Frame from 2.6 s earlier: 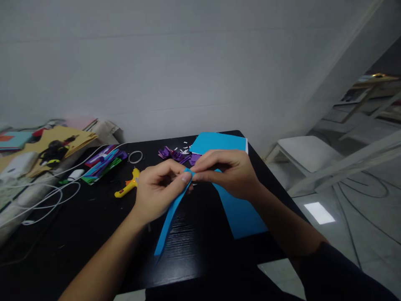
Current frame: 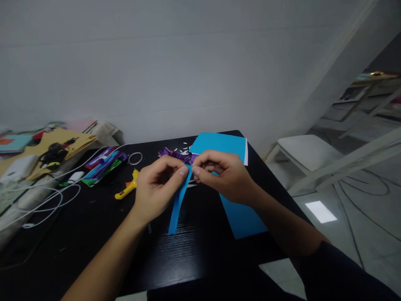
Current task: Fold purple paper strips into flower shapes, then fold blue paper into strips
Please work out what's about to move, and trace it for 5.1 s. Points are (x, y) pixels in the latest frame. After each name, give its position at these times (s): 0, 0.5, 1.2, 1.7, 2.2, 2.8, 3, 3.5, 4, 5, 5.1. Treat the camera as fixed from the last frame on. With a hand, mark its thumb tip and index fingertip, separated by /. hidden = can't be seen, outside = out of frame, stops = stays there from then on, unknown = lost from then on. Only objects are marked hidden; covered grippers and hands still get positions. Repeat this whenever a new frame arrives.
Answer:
folded blue paper strip: (179, 200) (179, 199) (179, 199) (180, 193) (176, 201) (176, 200) (175, 200) (175, 202) (172, 198) (180, 160) (192, 173)
left hand: (187, 168)/(185, 174) (187, 167)/(185, 170) (185, 166)/(184, 168) (189, 165)/(187, 168) (189, 168)/(188, 172) (192, 168)/(191, 172) (193, 167)/(191, 172) (194, 169)/(192, 173) (193, 168)/(191, 172) (155, 150)/(152, 153) (167, 159)/(165, 160)
right hand: (192, 171)/(194, 172) (192, 172)/(193, 174) (190, 172)/(190, 171) (195, 162)/(195, 164) (193, 165)/(195, 164) (193, 159)/(194, 161) (192, 159)/(195, 160) (191, 164)/(194, 166) (193, 159)/(195, 161) (196, 164)/(194, 166) (191, 165)/(188, 178)

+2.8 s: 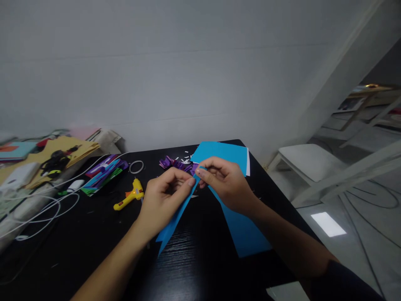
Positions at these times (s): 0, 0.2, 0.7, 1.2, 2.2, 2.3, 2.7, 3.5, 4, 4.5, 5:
folded blue paper strip: (177, 215) (177, 215) (176, 217) (173, 212) (182, 172) (194, 185) (201, 192) (205, 194) (199, 203) (198, 212) (195, 217)
left hand: (195, 181)/(193, 185) (196, 180)/(193, 184) (197, 181)/(194, 185) (196, 180)/(193, 184) (158, 161)/(154, 164) (169, 170)/(167, 171) (182, 177)/(181, 177) (182, 171)/(180, 178) (188, 180)/(181, 189) (192, 186)/(185, 194) (190, 185)/(184, 194)
right hand: (195, 172)/(197, 173) (195, 171)/(197, 172) (194, 176)/(196, 178) (195, 171)/(197, 172) (199, 176)/(196, 178) (194, 178)/(190, 191) (186, 181)/(185, 190) (186, 179)/(190, 192) (186, 182)/(186, 179) (190, 178)/(190, 180) (189, 181)/(189, 181)

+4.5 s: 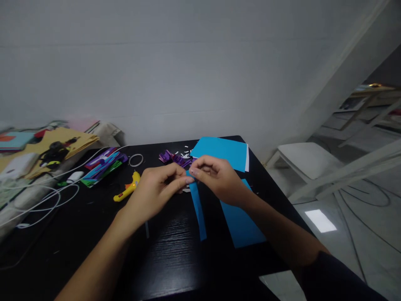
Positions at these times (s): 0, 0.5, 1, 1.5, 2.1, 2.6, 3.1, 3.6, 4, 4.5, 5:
folded blue paper strip: (197, 204) (194, 208) (198, 214) (204, 211) (203, 212) (204, 213) (205, 216) (208, 211) (209, 217) (208, 216) (204, 217)
left hand: (192, 178)/(184, 187) (190, 178)/(184, 187) (187, 178)/(189, 172) (187, 182)/(190, 178) (187, 182)/(190, 180) (187, 181)/(191, 180) (186, 182)/(190, 181) (184, 178)/(184, 183) (186, 182)/(190, 178) (186, 182)/(191, 178) (186, 179)/(187, 180)
right hand: (190, 170)/(190, 173) (189, 173)/(189, 174) (189, 175)/(189, 178) (188, 180)/(188, 179) (188, 182)/(189, 181) (188, 182)/(188, 181) (188, 182)/(190, 182) (187, 180)/(189, 180) (187, 180)/(190, 180) (187, 178)/(188, 179) (188, 179)/(192, 181)

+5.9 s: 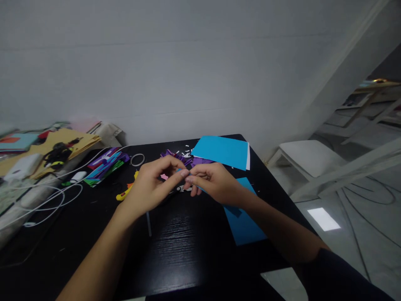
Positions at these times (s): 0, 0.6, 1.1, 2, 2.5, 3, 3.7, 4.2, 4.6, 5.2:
folded blue paper strip: (207, 191) (202, 184) (199, 181) (198, 183) (197, 183) (197, 180) (194, 175) (191, 168) stops
left hand: (185, 172)/(184, 172) (186, 176)/(187, 178) (185, 174)/(185, 177) (191, 181)/(189, 185) (189, 182)/(188, 186) (184, 180)/(185, 180) (182, 173)/(181, 172) (181, 174)/(182, 168) (181, 172)/(177, 157) (174, 161)/(173, 150)
right hand: (186, 179)/(185, 185) (187, 181)/(190, 188) (189, 180)/(192, 188) (192, 186)/(198, 190) (193, 187)/(199, 190) (195, 188)/(195, 184) (189, 180)/(186, 175) (191, 173)/(188, 172) (191, 172)/(184, 164) (192, 170)/(186, 165)

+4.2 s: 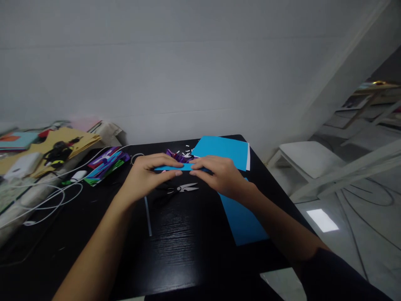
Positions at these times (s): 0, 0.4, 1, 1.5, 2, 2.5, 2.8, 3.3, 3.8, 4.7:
folded blue paper strip: (192, 168) (192, 166) (192, 165) (193, 168) (194, 172) (195, 172) (194, 172) (196, 172) (197, 175) (198, 176)
left hand: (182, 173)/(183, 167) (182, 172)/(178, 157) (175, 160)/(174, 150) (189, 166)/(186, 172) (190, 168)/(188, 174) (190, 168)/(188, 173) (191, 169)/(189, 174) (186, 165)/(182, 174) (189, 168)/(186, 174) (191, 171)/(187, 175)
right hand: (192, 173)/(189, 172) (192, 172)/(185, 164) (193, 170)/(187, 165) (191, 167)/(188, 164) (192, 166)/(191, 178) stops

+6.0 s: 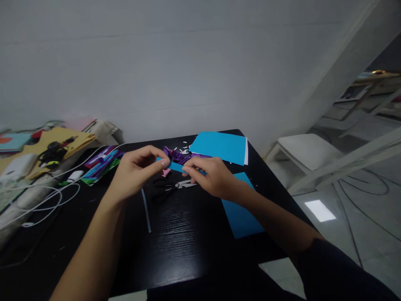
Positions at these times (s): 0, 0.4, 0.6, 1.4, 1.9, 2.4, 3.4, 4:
folded blue paper strip: (191, 171) (186, 171) (185, 173) (181, 166) (179, 166) (175, 166) (163, 165) (155, 163)
left hand: (170, 161)/(168, 163) (170, 162)/(168, 165) (174, 166)/(172, 169) (187, 164)/(180, 178) (186, 167)/(181, 176) (184, 164)/(181, 171) (184, 164)/(181, 171) (179, 162)/(179, 168)
right hand: (184, 170)/(183, 175) (185, 173)/(186, 177) (186, 175)/(189, 179) (185, 169)/(189, 180) (186, 172)/(188, 180) (185, 172)/(189, 182) (185, 170)/(187, 177) (185, 167)/(187, 173)

